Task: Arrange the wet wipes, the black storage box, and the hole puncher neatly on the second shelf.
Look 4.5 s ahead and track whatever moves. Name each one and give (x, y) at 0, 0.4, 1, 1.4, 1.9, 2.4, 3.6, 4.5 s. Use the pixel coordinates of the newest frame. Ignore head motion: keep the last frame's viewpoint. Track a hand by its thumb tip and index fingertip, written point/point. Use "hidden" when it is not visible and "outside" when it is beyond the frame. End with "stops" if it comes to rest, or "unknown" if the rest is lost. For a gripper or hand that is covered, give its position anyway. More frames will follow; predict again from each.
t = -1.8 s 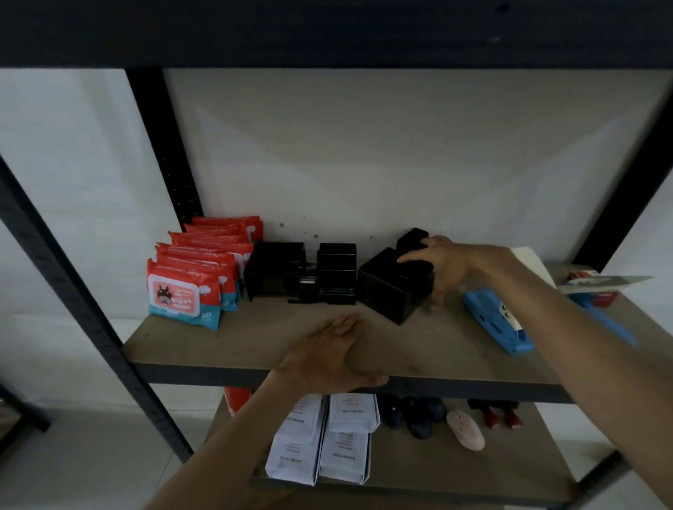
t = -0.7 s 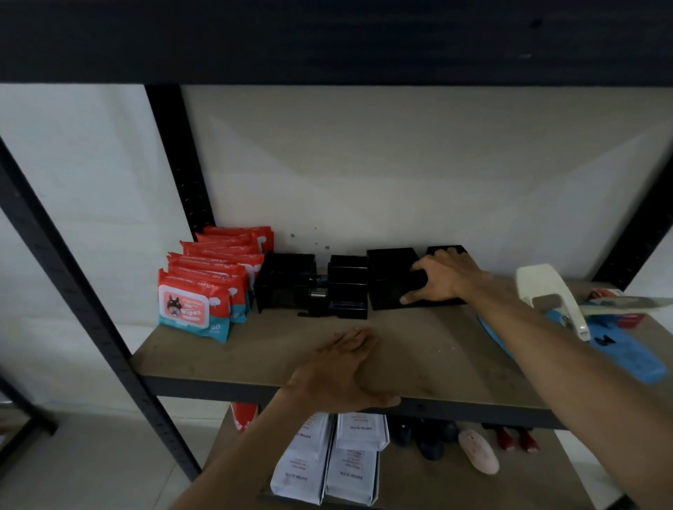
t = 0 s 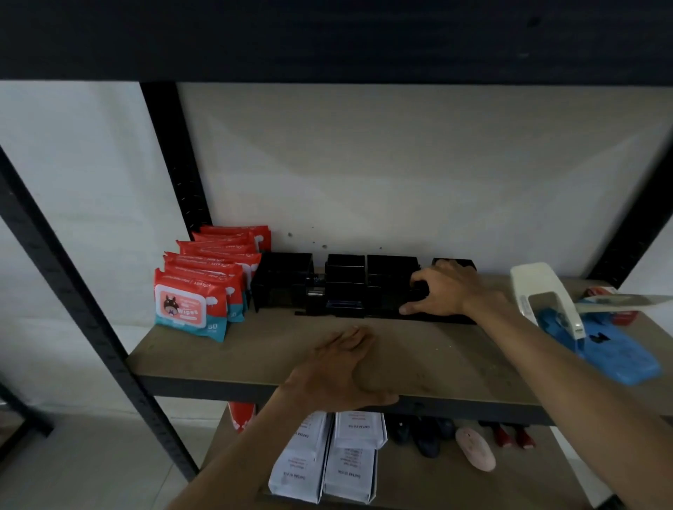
blue and cream hole puncher: (545, 309) (545, 309) (545, 309) (545, 309) (536, 330) (530, 314) (534, 303) (534, 303)
blue and cream hole puncher: (613, 336) (613, 336) (613, 336) (613, 336) (613, 336) (613, 336) outside outside
left hand: (394, 396)/(374, 326) (394, 396)/(375, 327) (396, 395)/(375, 326) (398, 397)/(375, 328) (489, 416)/(458, 343) (515, 407)/(476, 340) (576, 411)/(535, 353) (580, 422)/(540, 351)
right hand: (399, 312)/(411, 280) (463, 313)/(435, 273) (432, 310)/(428, 290) (449, 308)/(438, 283) (546, 363)/(511, 271) (513, 340)/(494, 256) (633, 333)/(640, 328) (628, 322)/(662, 310)

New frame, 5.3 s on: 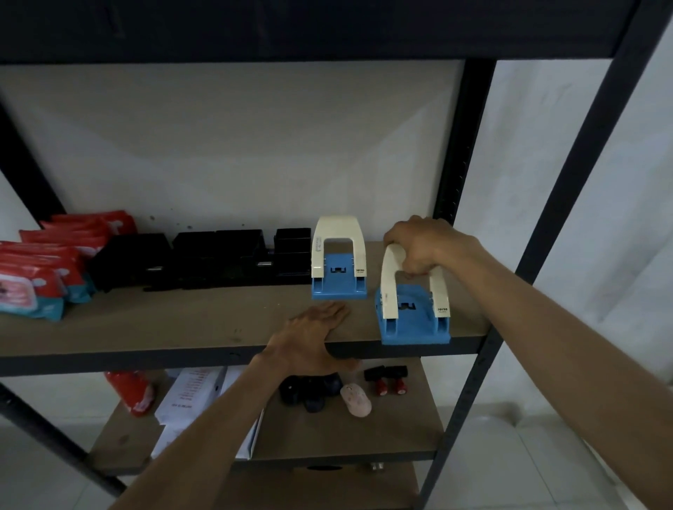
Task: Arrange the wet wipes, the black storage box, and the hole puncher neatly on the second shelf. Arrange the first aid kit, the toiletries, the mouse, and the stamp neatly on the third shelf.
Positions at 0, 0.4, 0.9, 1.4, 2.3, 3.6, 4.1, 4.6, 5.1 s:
blue and cream hole puncher: (412, 294) (398, 268) (396, 258) (395, 258) (395, 258) (395, 258) hidden hidden hidden
small red box: (431, 261) (431, 261) (431, 261) (430, 260) (438, 271) (400, 278) hidden hidden hidden
white first aid kit: (190, 395) (190, 395) (190, 395) (190, 395) (190, 395) (190, 395) (190, 395) (189, 389) (189, 381)
left hand: (357, 361)/(346, 300) (357, 344)/(346, 301) (356, 337)/(348, 300) (357, 336)/(349, 298) (358, 337)/(348, 296) (213, 416)/(218, 370) (133, 457)/(145, 423) (176, 460)/(180, 422) (177, 476)/(175, 437)
right hand: (408, 272)/(386, 245) (390, 248)/(375, 227) (392, 232)/(379, 206) (426, 269)/(423, 257) (438, 259)/(437, 261) (230, 371)/(230, 366) (166, 415)/(172, 407) (182, 423)/(197, 391) (191, 387)/(203, 387)

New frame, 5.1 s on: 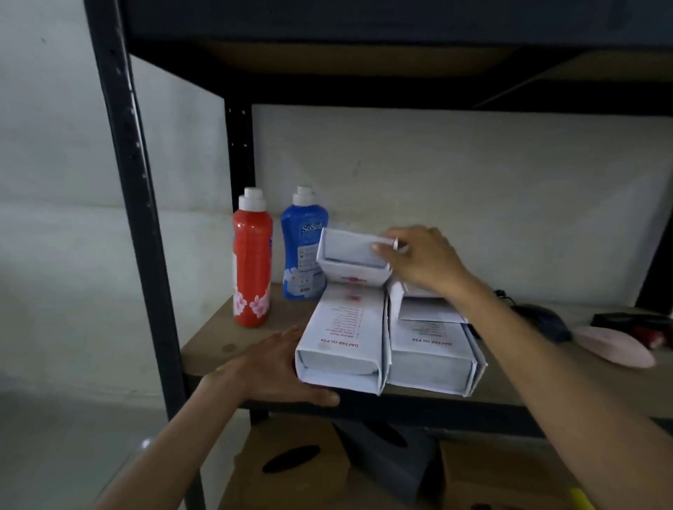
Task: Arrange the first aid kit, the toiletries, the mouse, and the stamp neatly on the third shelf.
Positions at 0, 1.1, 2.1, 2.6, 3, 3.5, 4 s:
white first aid kit: (355, 258) (356, 243) stops
white first aid kit: (426, 302) (426, 302) (416, 245) (414, 244) (417, 245) (417, 245) hidden
white first aid kit: (433, 352) (433, 352) (433, 352) (433, 352) (433, 352) (430, 337) (426, 256)
left hand: (342, 401)/(342, 325) (333, 394)/(336, 324) (330, 390)/(329, 322) (330, 393)/(328, 321) (331, 395)/(331, 323) (334, 395)/(330, 326) (332, 394)/(325, 325)
right hand: (376, 245)/(385, 258) (395, 250)/(398, 238) (411, 199)/(416, 190) (412, 201)/(414, 198) (378, 309)/(375, 293) (430, 363)/(396, 320) (429, 199)/(421, 201)

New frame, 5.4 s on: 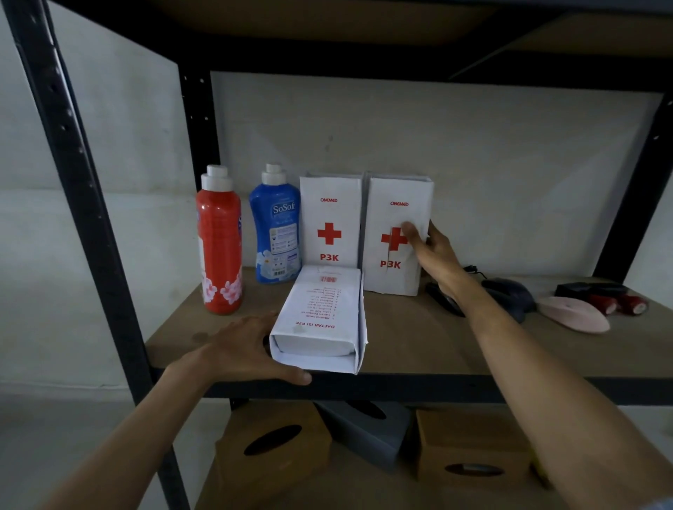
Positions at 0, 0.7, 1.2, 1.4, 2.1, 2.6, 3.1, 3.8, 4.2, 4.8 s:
white first aid kit: (321, 317) (321, 317) (325, 319) (327, 318) (334, 240) stops
left hand: (308, 376)/(305, 306) (309, 373)/(302, 305) (306, 382)/(305, 312) (304, 385)/(302, 313) (301, 383)/(296, 315) (300, 383)/(296, 316) (272, 380)/(267, 318) (264, 378)/(264, 318) (264, 380)/(265, 318) (274, 358)/(266, 318)
right hand: (403, 222)/(404, 220) (359, 365)/(335, 306) (348, 388)/(332, 305) (349, 373)/(336, 302) (336, 234)/(368, 205) (337, 249)/(368, 222) (223, 203)/(243, 176) (187, 203)/(214, 172) (181, 182)/(222, 159) (228, 128)/(256, 134)

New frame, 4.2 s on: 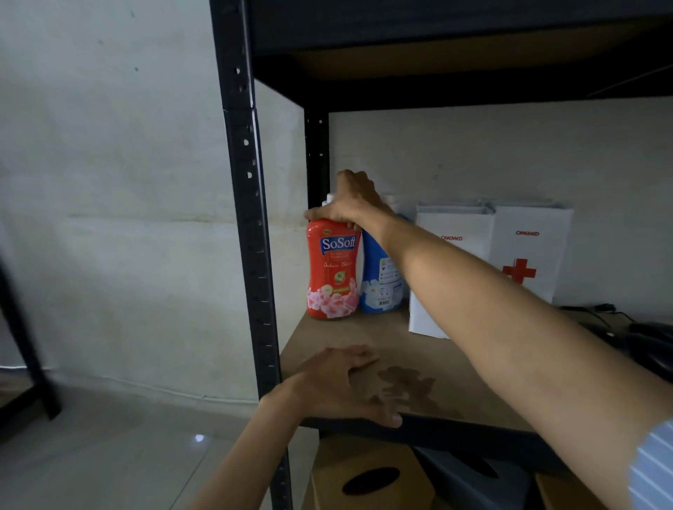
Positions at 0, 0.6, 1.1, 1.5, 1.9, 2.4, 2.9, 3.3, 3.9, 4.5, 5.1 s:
left hand: (392, 421)/(377, 351) (403, 398)/(378, 350) (403, 391)/(379, 345) (401, 389)/(379, 345) (402, 389)/(379, 345) (403, 391)/(380, 344) (402, 390)/(380, 344) (402, 391)/(380, 344) (407, 390)/(380, 345) (544, 398)/(517, 362) (621, 398)/(582, 362)
right hand: (303, 215)/(336, 191) (349, 163)/(371, 166) (372, 215)/(392, 201) (393, 212)/(394, 205) (397, 212)/(379, 205) (388, 213)/(365, 201) (339, 241)/(325, 209) (328, 239)/(317, 196) (386, 202)/(382, 189) (560, 286)/(548, 267) (610, 333)/(583, 324)

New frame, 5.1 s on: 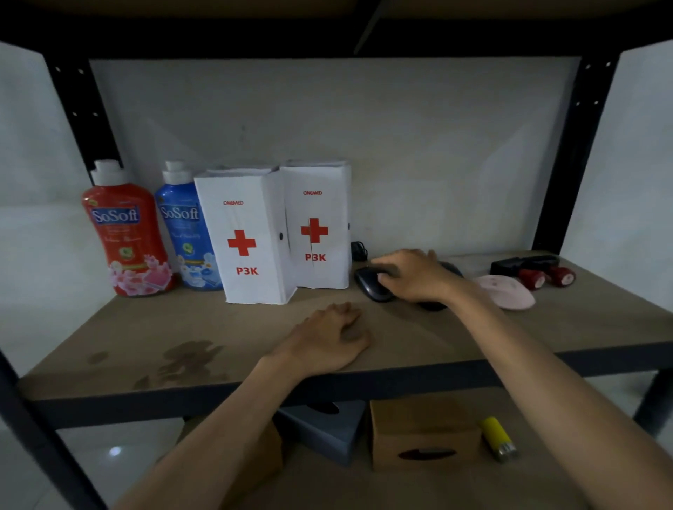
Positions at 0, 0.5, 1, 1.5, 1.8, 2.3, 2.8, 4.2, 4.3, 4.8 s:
black computer mouse: (429, 300) (414, 285) (409, 281) stops
pink computer mouse: (506, 292) (506, 292) (506, 292) (482, 281) (485, 288) (477, 274) stops
red-handled stamp: (519, 273) (519, 273) (519, 273) (519, 273) (519, 273) (519, 273) (524, 272) (505, 266) stops
left hand: (375, 330)/(364, 304) (417, 342)/(394, 307) (416, 341)/(395, 305) (430, 346)/(413, 311) (492, 348)/(464, 312) (506, 342)/(474, 310) (539, 338)/(505, 305) (539, 337)/(511, 304) stops
right hand: (382, 276)/(369, 271) (410, 303)/(414, 297) (442, 286)/(449, 286) (469, 285)/(468, 264) (502, 303)/(483, 273) (493, 273)/(484, 261) (523, 284)/(532, 273) (547, 283)/(552, 268) (550, 279)/(550, 266) (550, 249)/(556, 258)

